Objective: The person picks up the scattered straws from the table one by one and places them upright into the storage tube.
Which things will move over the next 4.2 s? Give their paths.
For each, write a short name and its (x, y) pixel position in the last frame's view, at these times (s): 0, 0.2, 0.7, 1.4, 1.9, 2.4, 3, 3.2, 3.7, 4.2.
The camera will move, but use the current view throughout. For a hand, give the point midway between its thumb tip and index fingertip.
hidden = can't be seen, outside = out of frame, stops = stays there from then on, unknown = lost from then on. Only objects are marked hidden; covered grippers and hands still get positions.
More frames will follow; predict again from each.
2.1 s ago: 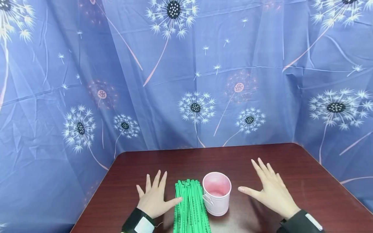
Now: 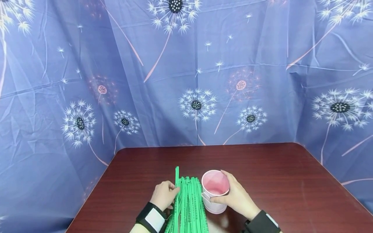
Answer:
green wrapped straw: (177, 196) (179, 190) (196, 183) (216, 173) (238, 163) (234, 174) (227, 178) stops
green wrapped straw: hidden hidden hidden hidden hidden (175, 205) (177, 191) (182, 185) (195, 189) (198, 191)
left hand: (181, 189) (183, 177) (206, 172) (202, 183) (179, 197) (178, 201) (182, 183) (187, 179) (204, 182) (210, 187)
right hand: (218, 184) (217, 184) (208, 167) (229, 158) (246, 154) (240, 162) (230, 168) (234, 161) (223, 165) (215, 175)

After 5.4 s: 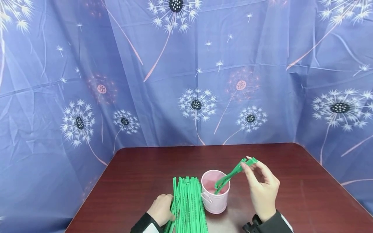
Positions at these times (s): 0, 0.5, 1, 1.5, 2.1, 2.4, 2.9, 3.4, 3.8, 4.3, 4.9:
green wrapped straw: (235, 173) (225, 180) (222, 171) (222, 171) (222, 171) (222, 171) (222, 171) hidden hidden hidden hidden
green wrapped straw: hidden (171, 210) (179, 190) (195, 193) (204, 192) (220, 178) (239, 168) (229, 175) (227, 178) (225, 178) (229, 178)
right hand: (247, 163) (234, 170) (233, 166) (209, 181) (217, 176) (234, 165) (252, 160) (241, 165) (235, 170) (233, 172) (238, 169)

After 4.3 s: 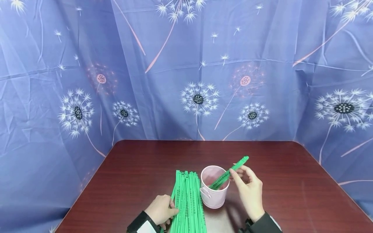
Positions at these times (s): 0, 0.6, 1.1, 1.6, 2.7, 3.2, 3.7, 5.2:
green wrapped straw: (173, 200) (179, 197) (181, 185) (200, 188) (244, 161) (233, 171) (227, 174) hidden
green wrapped straw: hidden hidden hidden hidden (173, 202) (173, 203) (172, 202) (197, 180)
left hand: (179, 214) (181, 201) (185, 185) (202, 190) (177, 202) (175, 203) (174, 199) (197, 185)
right hand: (234, 169) (239, 166) (249, 163) (220, 170) (255, 160) (245, 165) (237, 168) (218, 173)

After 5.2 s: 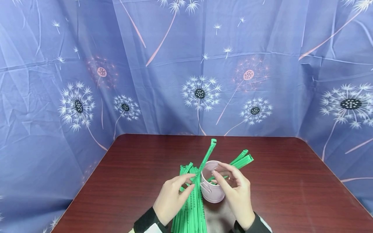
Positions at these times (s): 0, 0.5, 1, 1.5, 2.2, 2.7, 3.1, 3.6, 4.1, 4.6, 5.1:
green wrapped straw: (197, 176) (205, 179) (207, 180) (231, 164) (239, 163) (232, 169) (229, 169) hidden hidden hidden hidden
green wrapped straw: hidden hidden hidden (176, 188) (176, 188) (174, 191) (177, 187) (189, 180) (203, 179) (211, 180) (233, 168)
left hand: (197, 181) (204, 184) (205, 185) (190, 184) (176, 194) (174, 196) (176, 190) (189, 184) (202, 184) (207, 188) (195, 188)
right hand: (219, 169) (219, 167) (220, 168) (243, 158) (250, 158) (241, 163) (236, 166) (246, 167) (229, 164) (226, 168) (248, 161)

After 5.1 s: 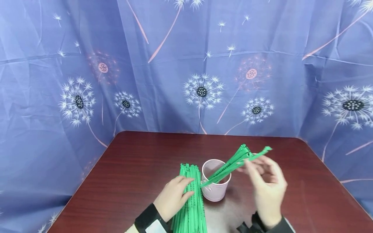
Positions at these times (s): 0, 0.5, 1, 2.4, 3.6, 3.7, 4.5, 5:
green wrapped straw: (236, 167) (254, 161) (240, 165) (231, 174) (235, 170) stops
green wrapped straw: hidden hidden (177, 197) (187, 177) (214, 177) (218, 175) (238, 161) (228, 164)
left hand: (197, 187) (184, 197) (180, 196) (190, 178) (206, 185) (203, 185) (184, 193) (182, 195)
right hand: (252, 161) (272, 157) (255, 160) (251, 163) (229, 170) (235, 167) (254, 157) (241, 155)

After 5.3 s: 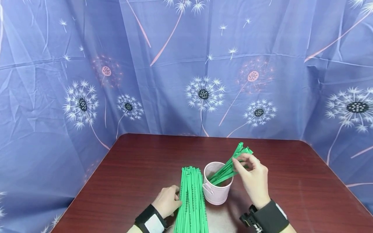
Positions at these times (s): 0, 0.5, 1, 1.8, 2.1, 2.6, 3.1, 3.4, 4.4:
green wrapped straw: (181, 197) (180, 197) (191, 178) (214, 172) (228, 160) (238, 155) (228, 165) (225, 163) hidden
left hand: (182, 196) (180, 198) (192, 180) (213, 177) (206, 177) (188, 186) (185, 188) (185, 189) (184, 184)
right hand: (236, 159) (231, 161) (233, 159) (224, 160) (236, 151) (247, 148) (233, 159) (227, 162) (234, 154)

